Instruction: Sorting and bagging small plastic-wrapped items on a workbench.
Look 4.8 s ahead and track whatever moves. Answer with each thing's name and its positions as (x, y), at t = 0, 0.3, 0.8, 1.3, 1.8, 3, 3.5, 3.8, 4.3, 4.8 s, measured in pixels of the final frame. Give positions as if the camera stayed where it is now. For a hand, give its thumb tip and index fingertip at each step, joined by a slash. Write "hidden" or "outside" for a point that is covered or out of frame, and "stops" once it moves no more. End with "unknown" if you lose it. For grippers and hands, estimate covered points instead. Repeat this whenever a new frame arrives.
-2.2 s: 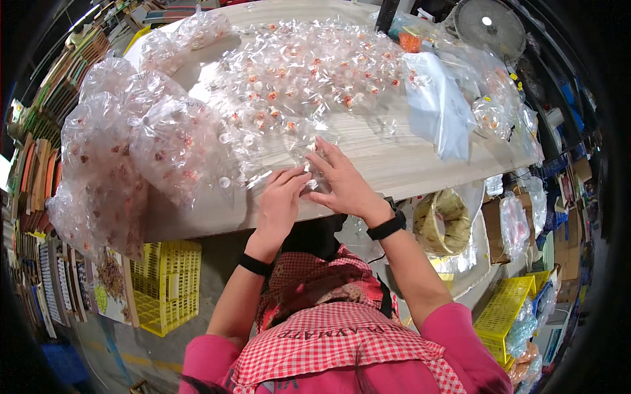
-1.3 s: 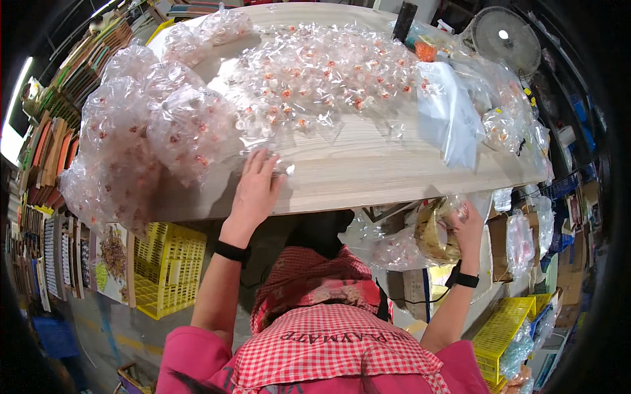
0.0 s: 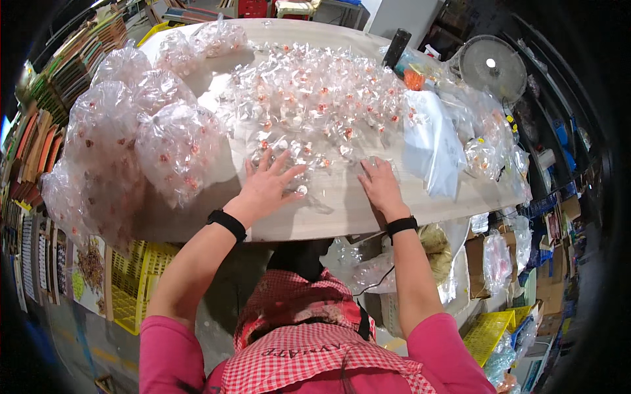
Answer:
small clear plastic wrapper: (373, 164) (381, 203) hidden hidden hidden hidden hidden hidden hidden hidden
small wrapped orange item: hidden hidden hidden hidden hidden (313, 156) (356, 170) (352, 170) (369, 162) (440, 216)
left hand: (299, 198)/(300, 167) (297, 206)/(301, 171) (292, 210)/(290, 159) (286, 191)/(287, 164) (288, 186)/(291, 168) (293, 208)/(295, 170) (294, 170)/(297, 158) (308, 155)/(317, 131) (352, 171)/(354, 146) (346, 207)/(358, 181)
right hand: (358, 180)/(362, 163) (383, 211)/(379, 202) (354, 199)/(353, 175) (314, 186)/(311, 165) (367, 183)/(373, 173) (327, 185)/(322, 162) (355, 195)/(351, 182) (355, 174)/(354, 155) (366, 172)/(369, 154) (426, 224)/(433, 207)

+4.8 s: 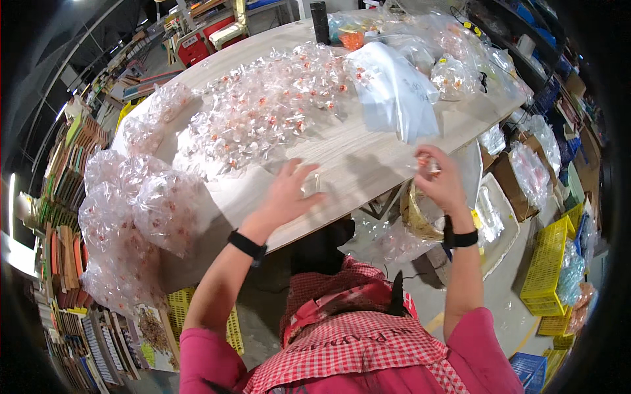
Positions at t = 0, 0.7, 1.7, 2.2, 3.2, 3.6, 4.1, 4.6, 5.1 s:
small bunch of wrapped orange items: hidden hidden (349, 176) (349, 176) (357, 182) (337, 178) (347, 212) (328, 218) (324, 217)
left hand: (323, 196)/(323, 167) (281, 147)/(271, 104) (285, 168)/(277, 149) (335, 155)/(330, 133) (344, 190)/(348, 181) (330, 180)/(332, 176) (343, 215)/(339, 208) (325, 215)/(319, 216) (321, 212)/(316, 213)
right hand: (414, 177)/(415, 156) (316, 126)/(307, 96) (351, 169)/(343, 133) (363, 152)/(354, 128) (349, 148)/(337, 137) (363, 112)/(359, 105) (351, 99)/(358, 100) (344, 150)/(333, 141) (344, 159)/(337, 155)

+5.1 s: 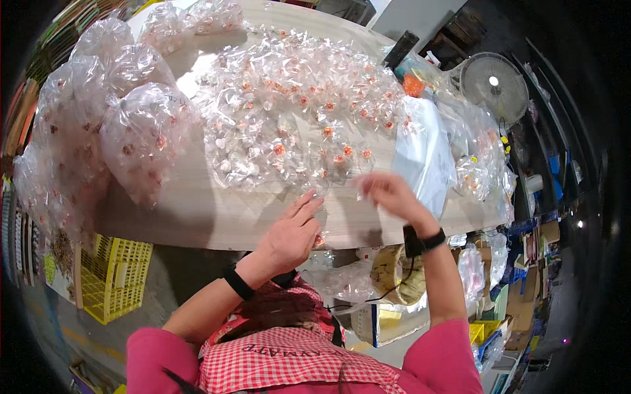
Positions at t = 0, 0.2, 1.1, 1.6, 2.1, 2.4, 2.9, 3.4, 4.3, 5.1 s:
small bunch of wrapped orange items: (318, 239) (320, 235) (317, 232) (299, 239) (297, 238) (297, 237) (295, 236) (298, 237) (294, 232) (293, 236)
left hand: (317, 233)/(311, 230) (318, 233)/(311, 231) (315, 224)/(312, 221) (297, 231)/(295, 223) (297, 227)/(291, 222) (301, 235)/(296, 225) (294, 229)/(288, 226) (294, 231)/(288, 227) (291, 222)/(290, 219) (291, 223)/(290, 220)
right hand: (366, 196)/(358, 186) (346, 158)/(356, 144) (386, 184)/(392, 172) (404, 266)/(409, 247) (332, 160)/(325, 136) (350, 155)/(346, 144) (353, 133)/(354, 132) (340, 126)/(327, 119) (357, 181)/(361, 179) (422, 235)/(421, 230)

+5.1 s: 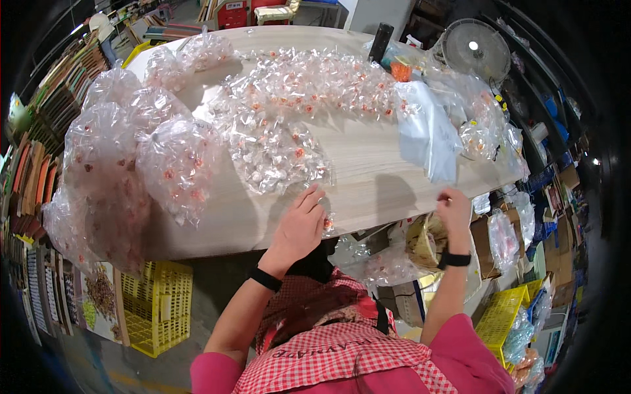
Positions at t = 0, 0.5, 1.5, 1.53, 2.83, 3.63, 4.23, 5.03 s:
small bunch of wrapped orange items: (326, 225) (327, 224) hidden hidden (345, 205) (290, 202) (298, 204) (278, 203)
bunch of clear wrappers with white pieces: hidden hidden hidden hidden hidden (297, 163) (349, 172) (418, 198)
left hand: (321, 214)/(320, 211) (322, 214)/(319, 214) (327, 218)/(321, 208) (328, 218)/(322, 208) (336, 196)/(336, 191) (284, 197)/(281, 193) (291, 197)/(294, 199) (271, 186)/(279, 183)
right hand: (442, 201)/(440, 198) (312, 159)/(313, 115) (304, 144)/(303, 135) (306, 144)/(305, 136) (434, 237)/(440, 219) (302, 176)/(297, 150) (376, 178)/(377, 162) (414, 202)/(420, 185)

